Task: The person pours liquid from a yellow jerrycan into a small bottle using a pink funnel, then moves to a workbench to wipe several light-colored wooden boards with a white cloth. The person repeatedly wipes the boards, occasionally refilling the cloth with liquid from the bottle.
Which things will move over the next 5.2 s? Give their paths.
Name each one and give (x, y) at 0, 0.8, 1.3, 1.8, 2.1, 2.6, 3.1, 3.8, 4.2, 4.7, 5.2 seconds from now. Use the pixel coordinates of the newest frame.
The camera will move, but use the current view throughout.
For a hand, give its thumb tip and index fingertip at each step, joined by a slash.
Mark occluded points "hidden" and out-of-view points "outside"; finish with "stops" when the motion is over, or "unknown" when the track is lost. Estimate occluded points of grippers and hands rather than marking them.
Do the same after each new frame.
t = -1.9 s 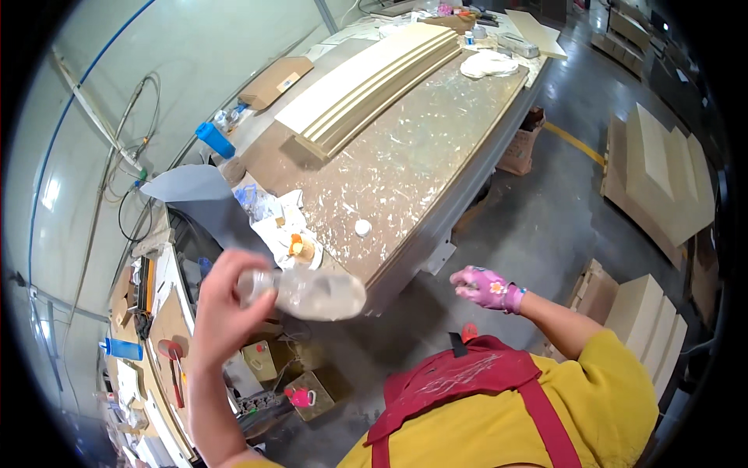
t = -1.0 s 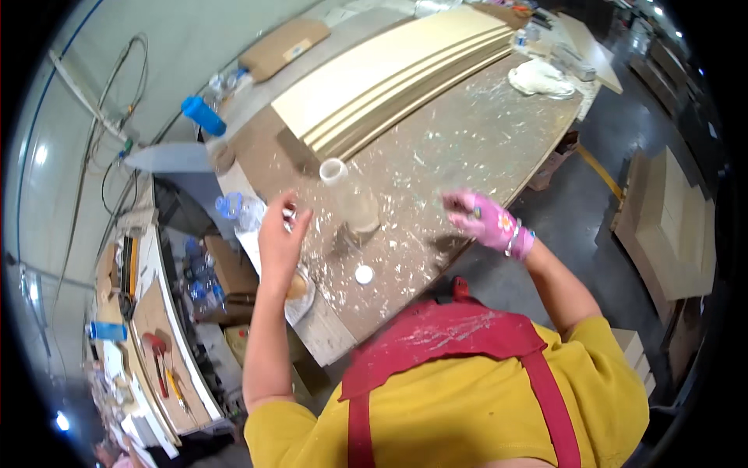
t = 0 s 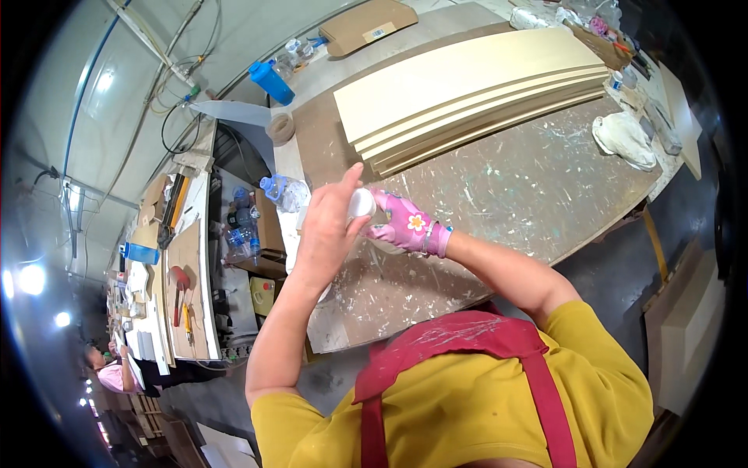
clear plastic bottle: (374, 218) (373, 221) (372, 218) (354, 216) (346, 216) (351, 218) (486, 231) (641, 88) (610, 63) (603, 65) (606, 57)
white bottle cap: (361, 204) (358, 207) (359, 205) hidden hidden hidden (459, 194) (645, 58) (615, 38) (607, 40) hidden
left hand: (362, 219)/(356, 168) (365, 223)/(360, 189) (357, 221)/(354, 195) (358, 224)/(358, 198) (356, 227)/(347, 201) (351, 225)/(347, 203) (437, 216)/(444, 180) (474, 217)/(465, 206) (453, 250)/(442, 244) (441, 229)/(429, 231) (316, 167)/(315, 175)
right hand: (361, 234)/(361, 197) (360, 234)/(360, 206) (361, 230)/(359, 202) (344, 231)/(349, 195) (340, 235)/(342, 205) (343, 237)/(341, 210) (452, 227)/(444, 208) (634, 57)/(636, 54) (603, 36)/(604, 34) (603, 44)/(596, 40) (608, 64)/(602, 58)

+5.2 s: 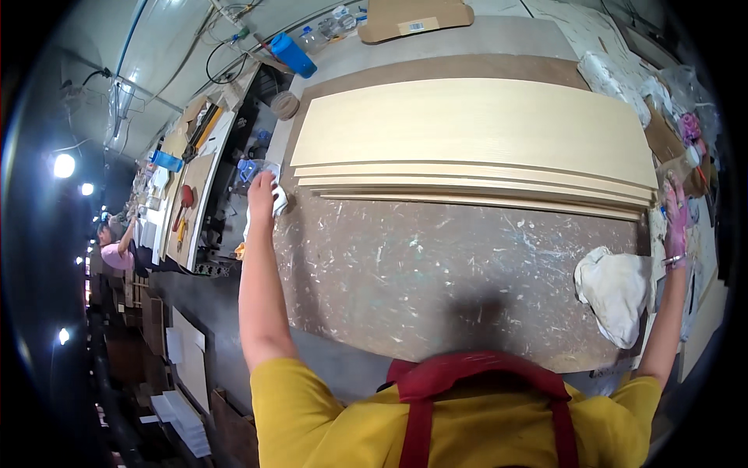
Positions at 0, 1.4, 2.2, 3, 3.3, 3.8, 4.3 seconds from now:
white wiping cloth: (615, 292) (617, 262) (647, 266) (458, 372) (464, 371) (265, 294) (368, 318)
light wooden board with drilled holes: (479, 126) (488, 169) (498, 182) (472, 259) (470, 280) (475, 263) (507, 258)
left hand: (269, 171)/(273, 173) (293, 195)/(306, 197) (299, 218)/(317, 216) (271, 267)/(275, 257) (289, 275)/(295, 271) (274, 307)/(284, 286) (304, 286)/(319, 280)
right hand: (671, 190)/(671, 175) (618, 267)/(622, 254) (634, 255)/(641, 237) (482, 339)/(475, 328) (493, 346)/(485, 336) (280, 338)/(260, 325) (369, 357)/(335, 347)

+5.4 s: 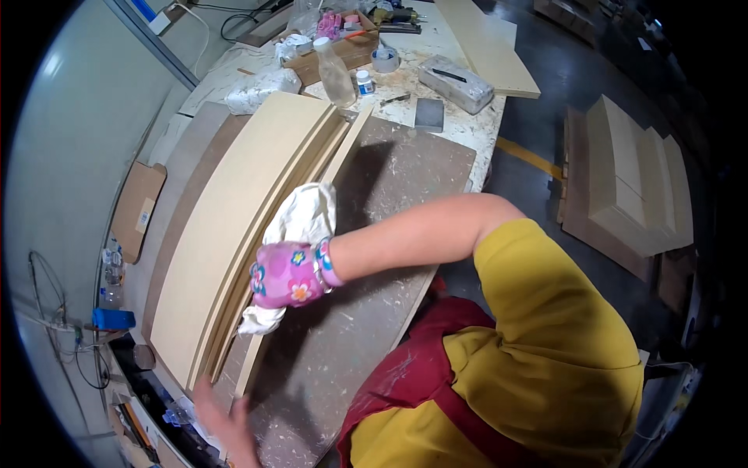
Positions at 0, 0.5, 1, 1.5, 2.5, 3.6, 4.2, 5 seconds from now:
white wiping cloth: (298, 232) (401, 78) (347, 148) (292, 256) (241, 381) (264, 265) (419, 109) (415, 98)
light wooden board with drilled holes: (292, 252) (285, 237) (269, 244) (266, 235) (253, 298) (252, 247) (336, 283) (307, 269)
left hand: (227, 398)/(202, 384) (230, 335)/(211, 334) (225, 332)/(203, 329) (221, 324)/(200, 321) (230, 293)/(219, 294) (199, 300)/(198, 307) (340, 364)/(338, 350) (261, 372)/(251, 356)
right hand: (289, 294)/(284, 287) (383, 83)/(375, 77) (345, 117)/(339, 121) (285, 286)/(278, 276) (257, 394)/(242, 387) (280, 287)/(273, 281) (416, 99)/(414, 89) (415, 61)/(409, 56)

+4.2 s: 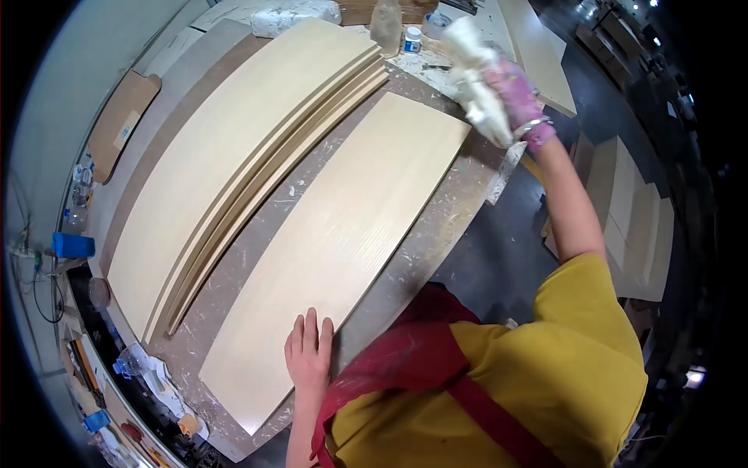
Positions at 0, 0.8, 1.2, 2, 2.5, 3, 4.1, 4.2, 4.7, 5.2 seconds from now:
white wiping cloth: (479, 84) (479, 73) (416, 142) (442, 138) (222, 356) (274, 263) (393, 215) (442, 146) (394, 96) (399, 85)
light wooden board with drilled holes: (333, 243) (311, 222) (321, 245) (324, 266) (307, 281) (284, 309) (351, 219) (351, 219) (351, 225) (366, 212)
left hand: (323, 337)/(324, 321) (236, 339)/(226, 317) (234, 291)/(234, 284) (236, 338)/(218, 322) (200, 383)/(193, 374) (197, 389)/(191, 374) (369, 209)/(362, 202) (366, 182)/(355, 171) (373, 176)/(355, 152) (375, 171)/(356, 147)
right hand: (482, 74)/(479, 63) (495, 37)/(487, 30) (394, 191)/(385, 159) (444, 161)/(434, 141) (268, 396)/(243, 386) (281, 303)/(262, 276) (410, 218)/(385, 182) (456, 146)/(439, 117) (391, 112)/(389, 121) (394, 103)/(395, 111)

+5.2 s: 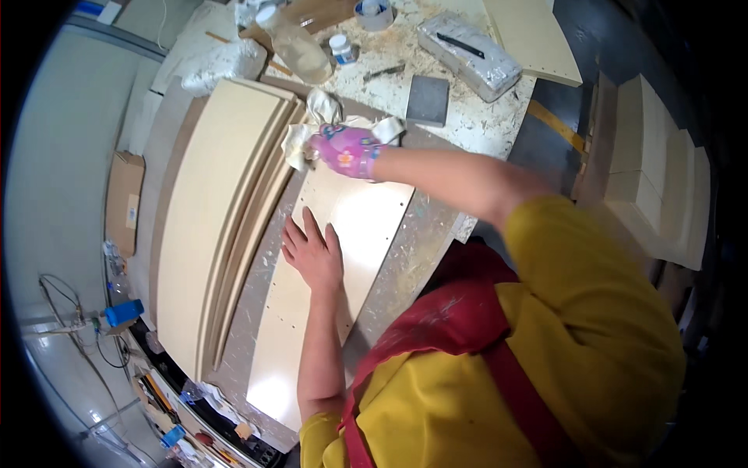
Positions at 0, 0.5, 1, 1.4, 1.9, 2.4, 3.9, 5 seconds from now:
clear plastic bottle: (298, 49) (298, 49) (298, 49) (298, 49) (302, 65) (339, 212) (282, 200) (294, 81)
white bottle cap: (268, 16) (268, 16) (268, 16) (268, 16) (263, 21) (362, 168) (360, 169) (285, 23)
white wiping cloth: (327, 126) (406, 172) (362, 211) (406, 143) (427, 77) (369, 173) (383, 187) (419, 95)
light wooden board with drilled holes: (327, 275) (308, 284) stops
left hand: (329, 229)/(305, 211) (331, 221)/(323, 205) (320, 179)/(332, 186) (304, 63)/(259, 67) (325, 75)/(285, 65) (335, 236)/(317, 202) (298, 200)/(311, 174) (313, 93)/(280, 70)
right hand: (325, 154)/(334, 154) (398, 150)/(379, 155) (373, 185)/(350, 187) (420, 117)/(394, 122) (452, 64)/(419, 62) (379, 144)/(355, 140) (393, 140)/(358, 156) (454, 62)/(411, 61)

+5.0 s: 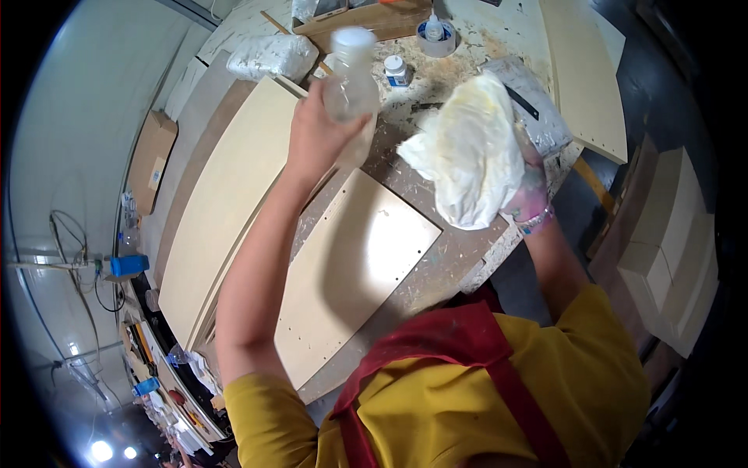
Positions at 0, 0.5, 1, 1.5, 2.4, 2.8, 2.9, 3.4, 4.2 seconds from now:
clear plastic bottle: (351, 99) (376, 81) stops
white wiping cloth: (473, 150) (468, 173) (428, 212) (455, 230) (403, 205) (394, 202) (430, 240) (439, 231) (424, 199)
light wooden board with drilled holes: (327, 281) (327, 281) (320, 306) (331, 318) (338, 316) (341, 316) (341, 316) (325, 341) (295, 350)
left hand: (367, 119)/(338, 83) (393, 94)/(353, 67) (309, 315)/(274, 289) (302, 329)/(285, 310) (293, 362)/(273, 364) (299, 365)/(279, 364) (299, 365)/(278, 365) (290, 366)/(274, 368) (291, 355)/(274, 357)
right hand: (518, 126)/(475, 111) (520, 155)/(488, 138) (459, 189)/(436, 181) (483, 207)/(460, 200) (404, 181)/(398, 165) (397, 176)/(394, 162) (418, 190)/(418, 178) (444, 176)/(443, 172) (443, 154)/(426, 153)

